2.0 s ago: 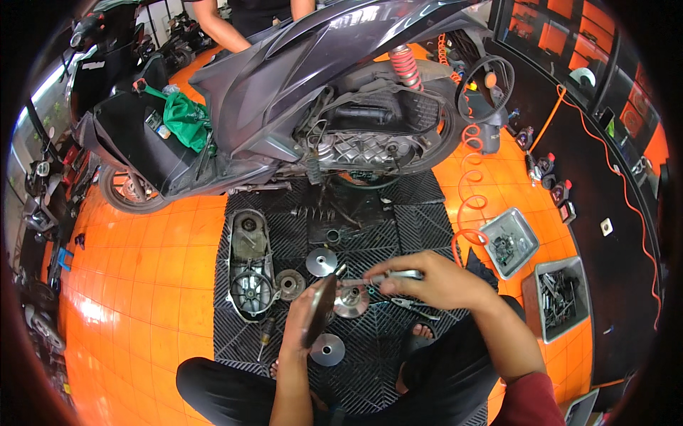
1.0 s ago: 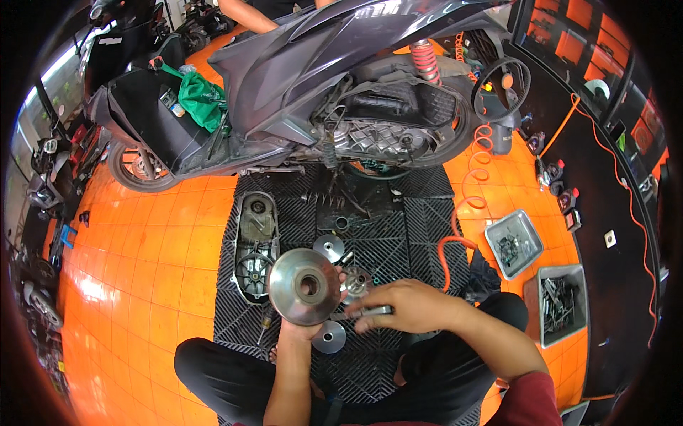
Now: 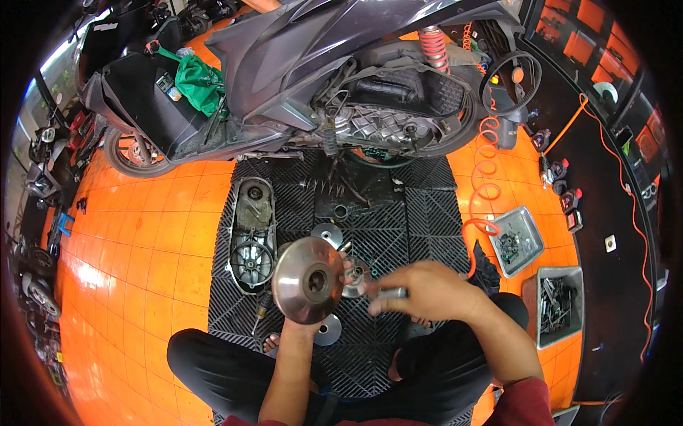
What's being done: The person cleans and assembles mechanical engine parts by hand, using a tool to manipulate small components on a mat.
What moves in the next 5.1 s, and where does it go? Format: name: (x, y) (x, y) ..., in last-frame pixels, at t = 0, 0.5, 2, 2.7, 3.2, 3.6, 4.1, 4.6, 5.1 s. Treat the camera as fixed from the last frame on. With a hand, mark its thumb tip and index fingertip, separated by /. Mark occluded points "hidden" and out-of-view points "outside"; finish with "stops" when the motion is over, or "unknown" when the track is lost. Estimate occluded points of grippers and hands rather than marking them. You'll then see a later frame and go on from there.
metal air blow gun on orange coiled hose: (386, 294) (387, 269) (384, 395) (424, 229) (496, 219) (506, 209) (458, 190) (420, 218) (367, 286)
shiny steel pulley half with wide hub: (309, 280) (296, 281) (242, 312) (468, 270) (504, 257) (510, 251) stops
steel pulley half with long shaft: (355, 277) (355, 277) (355, 277) (355, 277) (355, 277) (355, 277) (354, 279) (334, 242) (317, 260)
left hand: (301, 265)/(326, 250) (284, 263)/(306, 246) (222, 290)/(225, 256) (408, 240)/(389, 232) (506, 262)/(499, 236) (429, 309)/(428, 294) (357, 289)/(348, 264) (307, 235)/(333, 221) (279, 266)/(320, 239)
right hand: (373, 304)/(373, 283) (375, 289)/(369, 258) outside/(353, 381) (418, 250)/(420, 201) (499, 247)/(497, 223) (497, 222)/(501, 197) (443, 195)/(448, 187) (407, 226)/(411, 215) (358, 306)/(361, 284)

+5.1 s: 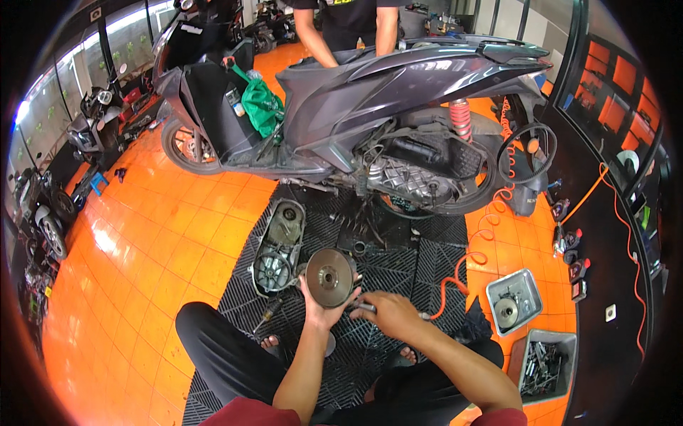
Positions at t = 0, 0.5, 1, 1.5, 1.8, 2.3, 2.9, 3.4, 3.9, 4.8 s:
metal air blow gun on orange coiled hose: (364, 306) (381, 290) (391, 290) (423, 326) (432, 310) (435, 319) (385, 279) (386, 283) (364, 316) (357, 323)
steel pulley half with long shaft: (329, 278) (343, 283) (313, 207) (315, 210) (316, 212) (319, 215) (343, 306) (367, 317) (342, 300) (336, 297)
left hand: (297, 274)/(335, 262) (316, 281)/(358, 276) (334, 276)/(330, 273) (318, 226)/(309, 215) (301, 184)/(296, 175) (316, 210)/(321, 205) (303, 302)/(307, 295) (346, 311)/(342, 303) (325, 282)/(326, 290) (326, 280)/(323, 285)
right hand: (353, 319)/(360, 304) (372, 296)/(379, 286) (378, 296)/(389, 286) (411, 332)/(417, 319) (437, 313)/(426, 304) (433, 321)/(427, 310) (370, 285)/(373, 285) (383, 291)/(385, 280) (358, 330)/(360, 306) (353, 327)/(349, 308)

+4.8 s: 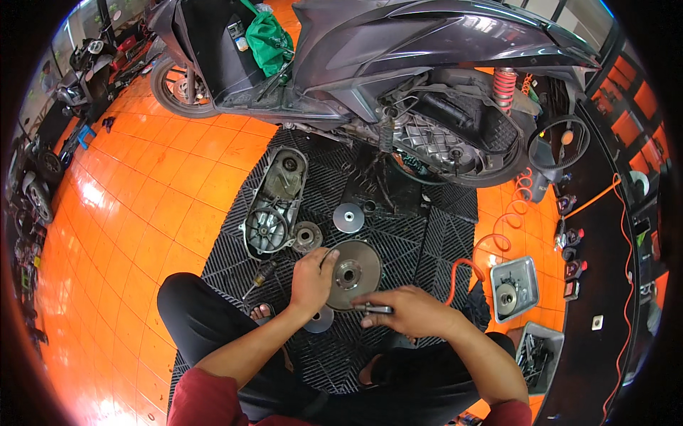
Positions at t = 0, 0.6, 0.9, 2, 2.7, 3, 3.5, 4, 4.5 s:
metal air blow gun on orange coiled hose: (372, 308) (394, 276) (395, 291) (398, 286) (401, 286) (394, 299) (404, 287) (393, 277) (396, 272)
steel pulley half with long shaft: (350, 275) (349, 261) (348, 262) (360, 263) (355, 264) (354, 262) (357, 265) (365, 271) (371, 280)
left hand: (337, 251)/(331, 256) (341, 240)/(337, 244) (342, 241)/(339, 244) (351, 241)/(349, 244) (350, 244)/(347, 245) (345, 241)/(342, 244) (347, 241)/(344, 246) (347, 237)/(348, 251) (349, 243)/(350, 262)
right hand: (368, 313)/(364, 288) (378, 292)/(379, 270) (380, 302)/(380, 282) (381, 296)/(385, 276) (385, 299)/(388, 281) (386, 311)/(384, 291) (396, 297)/(398, 277) (382, 282)/(382, 258) (378, 284)/(379, 257)

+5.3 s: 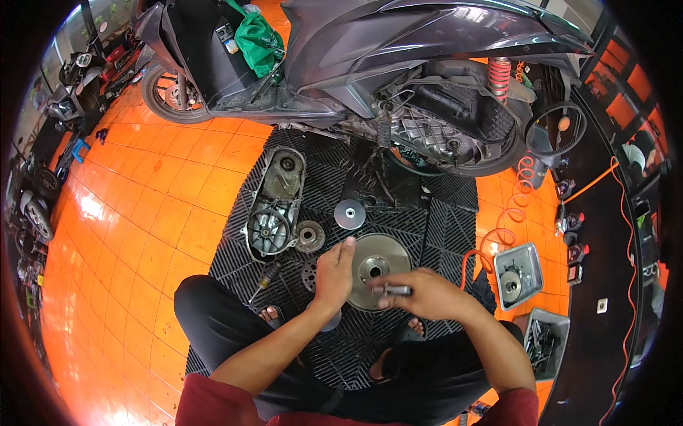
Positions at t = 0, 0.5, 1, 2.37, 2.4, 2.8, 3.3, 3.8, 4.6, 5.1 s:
metal air blow gun on orange coiled hose: (393, 290) (423, 279) (410, 260) (434, 269) (426, 281) (427, 287) (411, 262) (421, 266) (438, 270) (418, 285)
steel pulley half with long shaft: (376, 272) (365, 267) (371, 267) (362, 236) (363, 237) (380, 247) (398, 261) (366, 245) (350, 229) (352, 230)
left hand: (351, 237)/(356, 253) (342, 236)/(345, 249) (342, 236)/(344, 252) (320, 224)/(330, 233) (320, 226)/(327, 235) (324, 235)/(331, 239) (341, 230)/(349, 243) (308, 221)/(324, 221) (306, 225)/(312, 231) (307, 226)/(314, 233)
right hand: (380, 297)/(375, 275) (412, 292)/(412, 274) (397, 266)/(398, 243) (414, 292)/(407, 259) (413, 293)/(406, 259) (417, 288)/(412, 252) (397, 278)/(389, 253) (407, 277)/(410, 249) (422, 286)/(417, 257) (405, 306)/(393, 274)

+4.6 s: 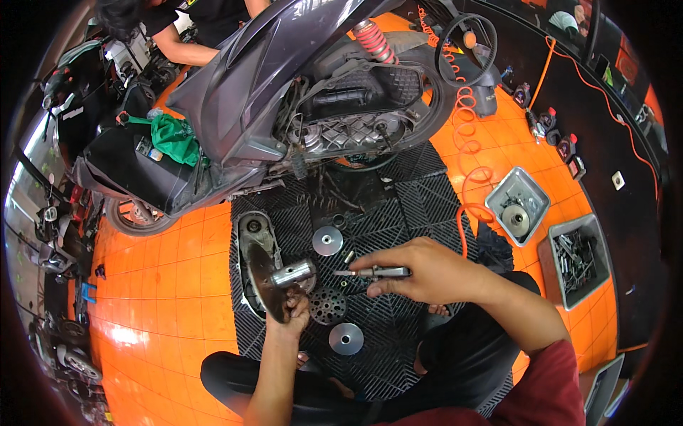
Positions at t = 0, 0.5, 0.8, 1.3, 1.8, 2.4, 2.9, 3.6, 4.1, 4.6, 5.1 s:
metal air blow gun on orange coiled hose: (382, 272) (368, 294) (358, 300) (367, 256) (372, 275) (364, 289) (377, 215) (469, 191) (465, 201) (407, 207) (368, 260)
steel pulley half with long shaft: (271, 280) (272, 280) (275, 280) (297, 293) (308, 296) (301, 281) (344, 262) (512, 203) (509, 208) stops
dark perforated clutch bell: (328, 306) (328, 306) (328, 306) (328, 306) (328, 306) (328, 306) (328, 306) (328, 306) (328, 306) (331, 303) (297, 281)
left hand: (276, 277)/(283, 280) (276, 278)/(284, 281) (280, 280)/(290, 283) (297, 289)/(315, 295) (313, 288)/(326, 298) (259, 279)/(276, 271) (312, 243)/(316, 242) (504, 204)/(501, 201) (410, 302)/(408, 294) (351, 306)/(314, 289) (266, 281)/(293, 256)
right hand: (369, 295)/(357, 269) (361, 319)/(341, 294) (352, 321)/(335, 296) (355, 278)/(344, 264) (359, 303)/(333, 278) (354, 311)/(340, 283) (381, 242)/(377, 200) (483, 217)/(474, 195) (461, 217)/(455, 186) (399, 223)/(396, 200) (364, 277)/(356, 256)

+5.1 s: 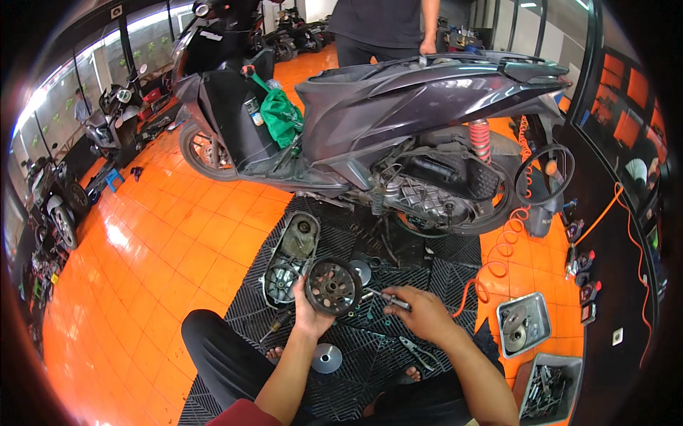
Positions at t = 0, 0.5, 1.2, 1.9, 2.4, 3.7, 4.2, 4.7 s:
metal air blow gun on orange coiled hose: (394, 300) (387, 306) (380, 317) (373, 318) (376, 312) (383, 318) (379, 309) (385, 316)
dark perforated clutch bell: (333, 286) (328, 301) (334, 307) (338, 304) (340, 303) (332, 295) (342, 309) (334, 294)
left hand: (303, 274)/(334, 268) (333, 303)/(342, 288) (338, 286)/(346, 292) (335, 292)/(342, 290) (336, 292)/(342, 289) (307, 283)/(328, 278) (336, 292)/(350, 293) (315, 279)/(338, 279)
right hand: (384, 311)/(386, 293) (378, 318)/(380, 300) (370, 329)/(368, 309) (359, 327)/(362, 311) (362, 319)/(365, 307) (369, 323)/(373, 317) (366, 316)/(365, 306) (371, 322)/(375, 314)

